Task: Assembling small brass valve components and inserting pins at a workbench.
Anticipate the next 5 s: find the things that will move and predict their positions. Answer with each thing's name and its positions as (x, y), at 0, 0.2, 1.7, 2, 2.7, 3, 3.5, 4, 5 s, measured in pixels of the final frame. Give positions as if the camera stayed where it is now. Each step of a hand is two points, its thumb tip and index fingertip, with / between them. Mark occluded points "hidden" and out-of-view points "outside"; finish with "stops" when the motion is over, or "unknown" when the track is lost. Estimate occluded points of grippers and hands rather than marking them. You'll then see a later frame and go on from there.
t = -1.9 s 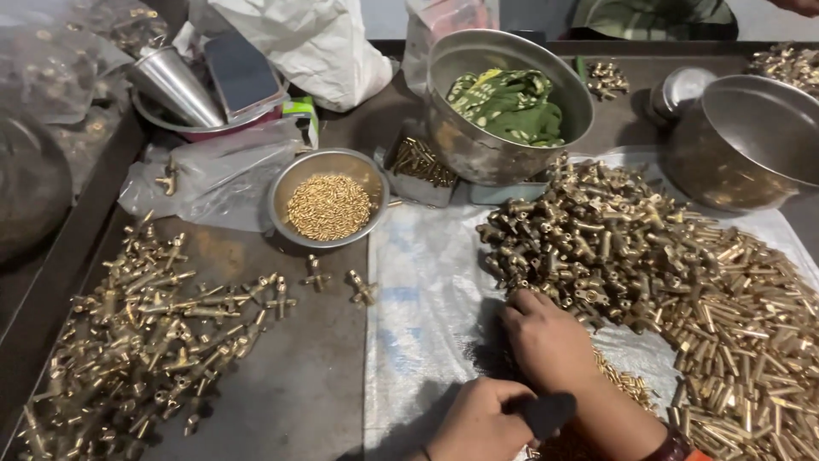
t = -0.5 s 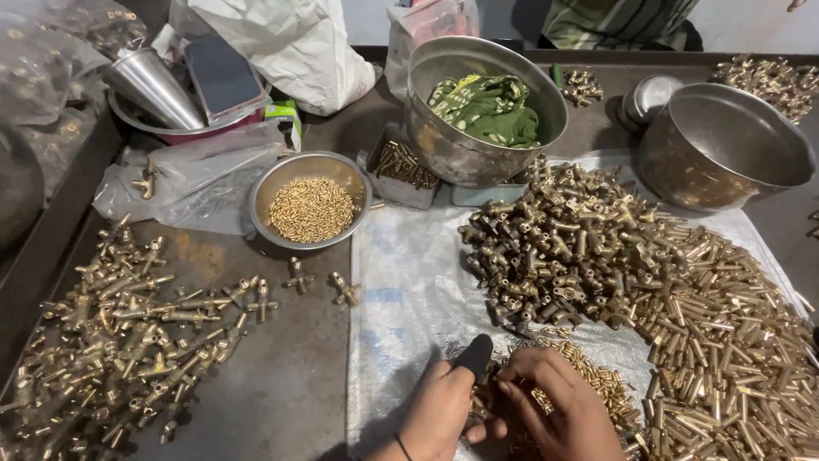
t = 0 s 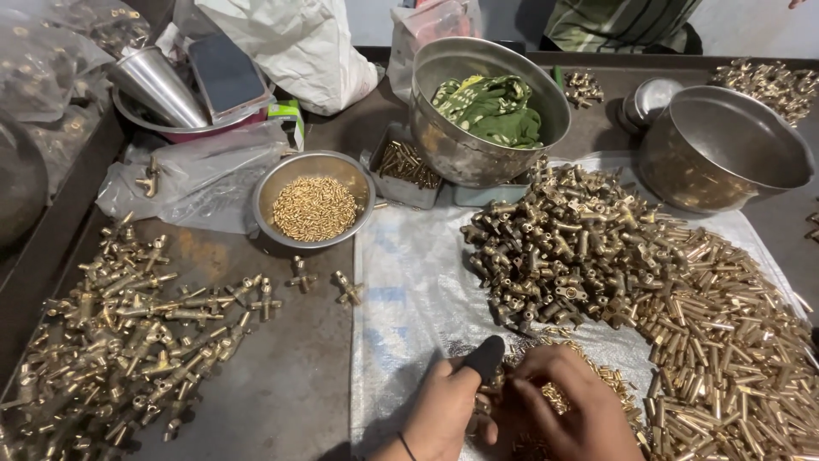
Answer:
handful of assembled brass valves: (486, 400) (496, 400) (462, 374) (471, 381) (467, 387) (468, 389) (471, 405) (477, 414) (288, 345)
left hand: (490, 348)/(502, 370) (495, 349)/(518, 396) (451, 333)/(481, 363) (466, 333)/(492, 376) (456, 340)/(465, 354) (465, 342)/(475, 359) (472, 361)/(476, 374) (486, 367)/(499, 390) (294, 359)/(269, 321)
right hand: (524, 392)/(525, 374) (543, 377)/(542, 363) (503, 358)/(484, 335) (504, 354)/(501, 336) (497, 392)/(495, 368) (497, 391)/(498, 373) (505, 399)/(502, 374) (507, 410)/(508, 391) (530, 398)/(536, 393)

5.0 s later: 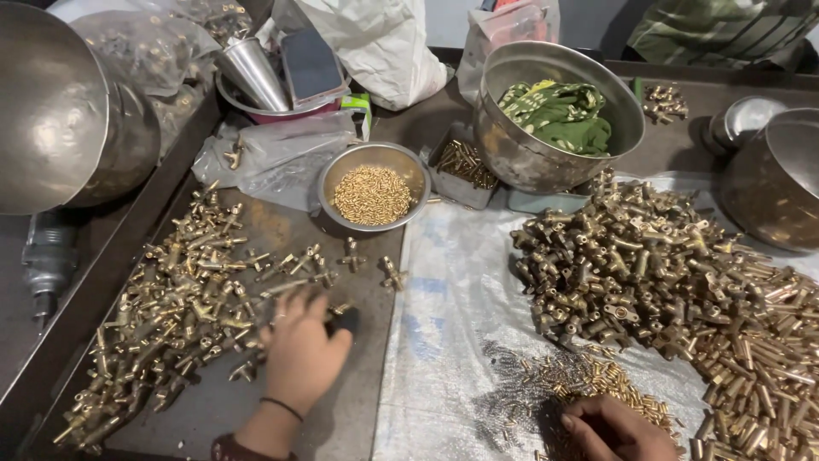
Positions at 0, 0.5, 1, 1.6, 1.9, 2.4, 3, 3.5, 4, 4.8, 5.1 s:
handful of assembled brass valves: (335, 320) (350, 334) (350, 334) (355, 340) (352, 340) (352, 340) (352, 340) (352, 340) (314, 320) (277, 323) (285, 323)
left hand: (340, 334)/(321, 295) (310, 301)/(294, 263) (305, 280)/(303, 241) (322, 341)/(321, 303) (285, 343)/(261, 301) (295, 332)/(297, 285) (326, 255)/(306, 216) (416, 268)/(407, 238) (406, 294)/(405, 255) (374, 326)/(373, 269) (386, 344)/(369, 292)
right hand: (566, 418)/(573, 414) (571, 412)/(577, 408) (575, 411)/(581, 411) (579, 405)/(584, 403) (580, 405)/(585, 402) (582, 401)/(586, 399) (587, 398)/(593, 397) (586, 397)/(593, 398) (581, 399)/(588, 398) stops

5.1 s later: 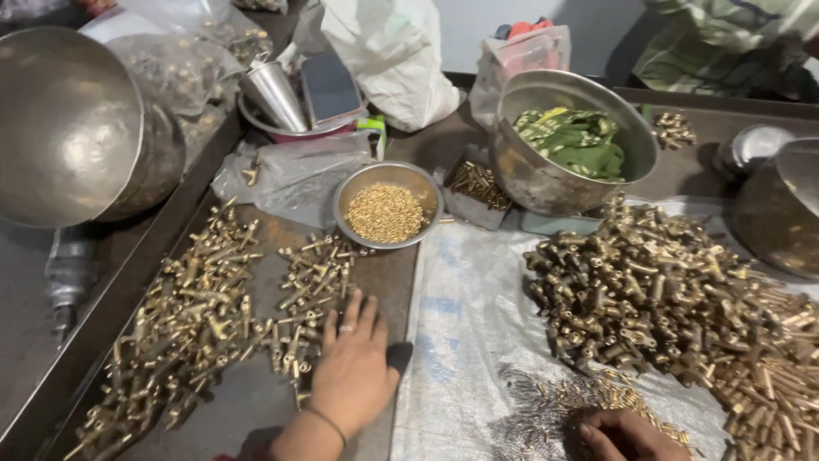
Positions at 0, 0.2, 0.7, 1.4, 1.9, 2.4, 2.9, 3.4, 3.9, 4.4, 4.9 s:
brass valve body: hidden hidden hidden hidden hidden hidden hidden hidden hidden (653, 436) (527, 451)
left hand: (394, 367)/(377, 315) (447, 454)/(452, 391) (468, 457)/(477, 420) (467, 459)/(479, 434) (459, 453)/(480, 425) (471, 451)/(481, 428) (434, 411)/(427, 360) (530, 374)/(520, 313) outside/(565, 393) outside/(589, 375) outside
right hand: (585, 423)/(591, 422) (583, 427)/(590, 426) (585, 430)/(590, 421) (583, 442)/(589, 434) (619, 448)/(619, 437) (543, 451)/(539, 441) (548, 399)/(543, 361) (684, 404)/(692, 369) (683, 390)/(688, 371) (684, 445)/(677, 419) (618, 433)/(625, 409)

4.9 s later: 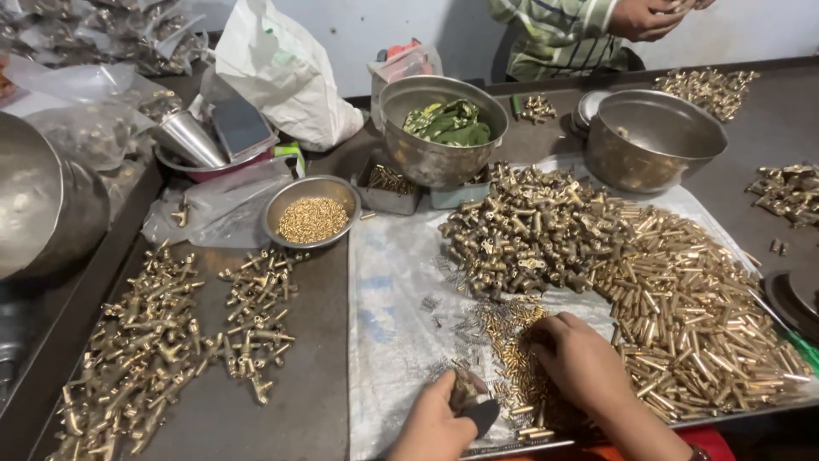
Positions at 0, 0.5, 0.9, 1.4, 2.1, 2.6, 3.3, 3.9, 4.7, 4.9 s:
brass valve body: (466, 383) (494, 378) (501, 411) (471, 391) (503, 412) (501, 411) (421, 390) (432, 403) hidden hidden
left hand: (497, 407)/(485, 397) (498, 400)/(507, 378) (513, 432)/(511, 396) (481, 417)/(498, 389) (499, 443)/(517, 423) (527, 434)/(524, 434) (404, 357)/(432, 392) (422, 372)/(437, 388) (452, 282)/(472, 286) (455, 311)/(469, 287)
right hand: (536, 348)/(539, 329) (553, 373)/(550, 358) (524, 416)/(518, 403) (612, 337)/(632, 327) (528, 399)/(522, 391) (518, 410)/(518, 393) (462, 371)/(454, 363) (442, 400)/(442, 383) (498, 300)/(498, 280) (507, 293)/(508, 282)

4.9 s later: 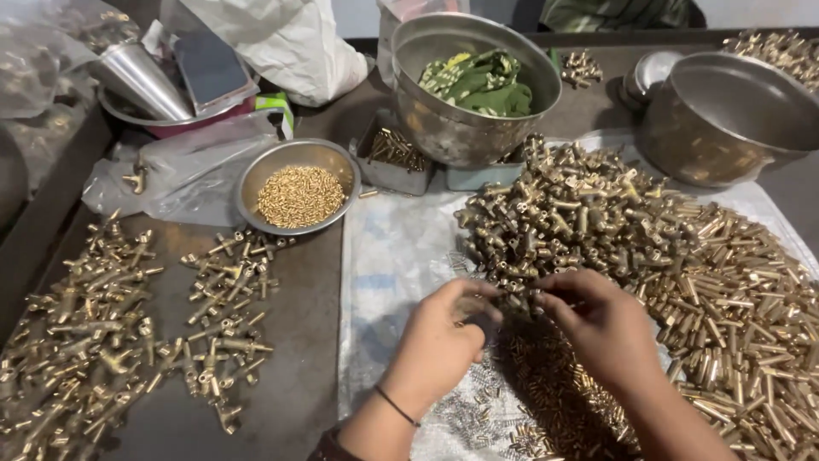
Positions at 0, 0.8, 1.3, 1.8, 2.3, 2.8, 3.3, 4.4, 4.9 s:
brass valve body: (532, 302) (482, 312) (522, 360) (537, 374) (557, 390) (539, 378) (520, 366) (507, 377) hidden
left hand: (480, 331)/(498, 301) (470, 323)/(487, 290) (532, 388)/(553, 372) (562, 393)/(569, 379) (549, 417)/(568, 394) (542, 388)/(544, 401) (519, 357)/(542, 375) (500, 346)/(513, 356) (528, 359)/(531, 394)
right hand: (540, 306)/(540, 292) (512, 342)/(515, 315) (553, 373)/(551, 361) (654, 367)/(671, 357) (596, 373)/(590, 366) (573, 400)/(567, 370) (593, 329)/(587, 314) (535, 378)/(540, 359) (602, 309)/(613, 282)

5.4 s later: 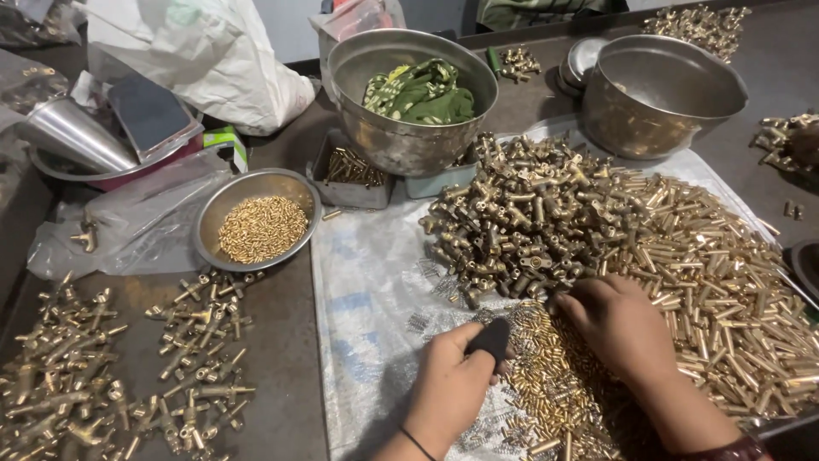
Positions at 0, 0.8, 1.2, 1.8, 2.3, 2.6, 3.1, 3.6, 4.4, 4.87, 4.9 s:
brass valve body: (555, 305) (494, 345) (508, 358) (483, 333) (475, 328) (501, 360) (512, 384) (512, 431) (476, 389) (486, 391) (487, 389)
brass spindle rod: hidden hidden hidden hidden hidden (550, 342) (531, 365) hidden hidden hidden hidden
left hand: (494, 352)/(513, 351) (504, 370)/(521, 332) (510, 371)/(510, 334) (497, 365)/(511, 335) (483, 347)/(490, 308) (522, 379)/(523, 364) (527, 404)/(535, 385) (552, 404)/(546, 420) (500, 333)/(517, 347) (498, 334)/(517, 357) (496, 333)/(515, 354)
right hand: (564, 303)/(582, 285) (544, 325)/(536, 305) (551, 366)/(556, 336) (553, 381)/(553, 371) (558, 445)/(536, 408) (563, 353)/(548, 328) (547, 368)/(551, 357) (568, 393)/(559, 376) (571, 320)/(571, 308) (559, 331)/(562, 316) (554, 334)/(558, 318)

